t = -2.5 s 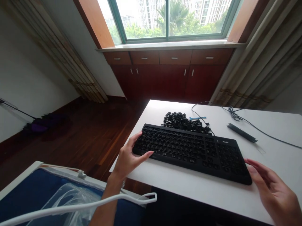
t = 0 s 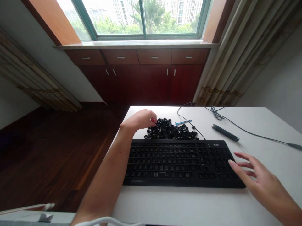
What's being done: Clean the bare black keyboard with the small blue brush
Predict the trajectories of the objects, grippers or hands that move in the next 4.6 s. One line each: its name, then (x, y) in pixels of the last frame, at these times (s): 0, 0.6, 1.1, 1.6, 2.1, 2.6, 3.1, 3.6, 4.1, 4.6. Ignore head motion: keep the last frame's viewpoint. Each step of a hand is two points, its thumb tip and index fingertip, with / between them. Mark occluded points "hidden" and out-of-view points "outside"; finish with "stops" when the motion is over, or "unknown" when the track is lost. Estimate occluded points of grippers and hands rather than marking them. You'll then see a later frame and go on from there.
small blue brush: (183, 122) (183, 122) (183, 122) (183, 122) (183, 122) (183, 122) (183, 122) (183, 122) (182, 123) (183, 114)
black keycap: (155, 122) (169, 120) (177, 122) (178, 123) (179, 119) (181, 124) (191, 124) (193, 128) stops
left hand: (154, 125)/(155, 124) (169, 120)/(169, 122) (177, 122)/(177, 120) (177, 127)/(177, 125) (178, 121)/(176, 123) (179, 125)/(177, 127) (171, 127)/(166, 126) (158, 128)/(151, 128) stops
right hand: (232, 162)/(234, 155) (183, 131)/(179, 125) (179, 126)/(177, 120) (179, 123)/(178, 121) (179, 123)/(177, 120) (180, 128)/(179, 124) (192, 128)/(192, 127) (200, 129)/(202, 129) (186, 123)/(183, 122) (185, 118)/(185, 116)

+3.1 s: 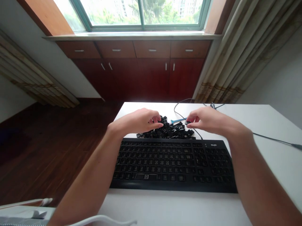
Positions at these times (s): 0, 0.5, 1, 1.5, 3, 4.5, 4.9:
small blue brush: (179, 121) (179, 121) (174, 121) (171, 112) (142, 194) (45, 168) (57, 170)
left hand: (164, 126)/(160, 124) (151, 126)/(144, 126) (150, 126)/(143, 125) (150, 127)/(143, 125) (123, 175)/(118, 159) (117, 174)/(110, 158) (117, 173)/(111, 157)
right hand: (188, 126)/(189, 125) (198, 128)/(199, 127) (183, 121)/(180, 120) (181, 115)/(181, 113) (182, 147)/(184, 143) (99, 141)/(105, 145) (105, 142)/(110, 147)

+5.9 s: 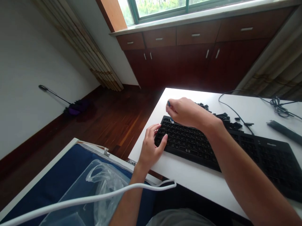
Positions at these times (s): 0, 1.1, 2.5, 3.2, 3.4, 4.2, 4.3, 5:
small blue brush: (170, 112) (174, 121) (166, 105) (165, 111) (167, 112) (166, 105) (164, 113) (166, 105)
left hand: (166, 136)/(163, 126) (159, 132)/(156, 127) stops
right hand: (169, 107)/(171, 113) (168, 113)/(174, 120) (165, 105)/(168, 109) (163, 107)/(167, 112) (165, 109)/(168, 113) (164, 105)/(167, 109) (161, 109)/(163, 115) (164, 103)/(166, 109)

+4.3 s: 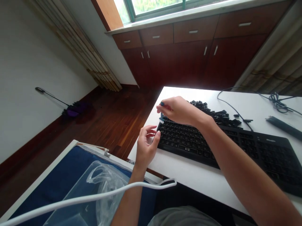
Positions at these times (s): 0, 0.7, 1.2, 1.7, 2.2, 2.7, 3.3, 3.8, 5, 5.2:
small blue brush: (162, 112) (164, 104) (164, 120) (177, 111) (188, 104) outside outside outside outside outside
left hand: (159, 133)/(156, 127) (159, 133)/(156, 127) (158, 132)/(155, 127) (157, 132)/(155, 127) (159, 134)/(157, 128) (176, 138)/(174, 130) (286, 221)/(286, 216) (282, 213)/(277, 206) (281, 214)/(277, 206) (279, 214)/(273, 205)
right hand: (158, 108)/(161, 114) (161, 102)/(163, 108) (160, 112)/(164, 118) (171, 104)/(178, 111) (177, 100)/(193, 106) outside outside outside outside outside

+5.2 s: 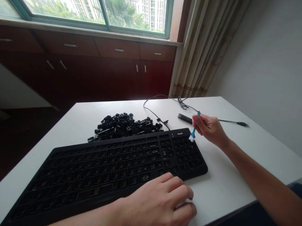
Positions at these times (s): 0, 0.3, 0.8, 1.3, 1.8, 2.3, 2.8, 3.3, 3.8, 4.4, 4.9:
small blue brush: (195, 127) (198, 126) (202, 133) (200, 135) (205, 133) (207, 133) (202, 132) (196, 135) (202, 130) (197, 137) (199, 132)
left hand: (193, 225)/(190, 214) (192, 224)/(189, 211) (192, 222)/(190, 210) (185, 196)/(185, 187) (185, 199)/(183, 192) (185, 199)/(183, 190) (185, 201)/(184, 190) (185, 201)/(184, 192) (185, 201)/(184, 191) (186, 199)/(183, 190) (186, 197)/(183, 190)
right hand: (193, 119)/(195, 128) (200, 125)/(196, 130) (196, 130)/(203, 138) (197, 128)/(198, 138) (202, 125)/(203, 135) (203, 123)/(205, 134) (199, 127)/(200, 134) (189, 129)/(195, 136) (203, 121)/(200, 132) (193, 135)/(197, 140) (196, 125)/(198, 135)

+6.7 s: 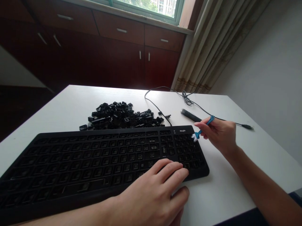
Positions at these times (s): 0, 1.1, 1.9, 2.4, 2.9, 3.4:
right hand: (195, 125)/(200, 128) (200, 126)/(203, 132) (202, 120)/(203, 128) (203, 115)/(204, 125) stops

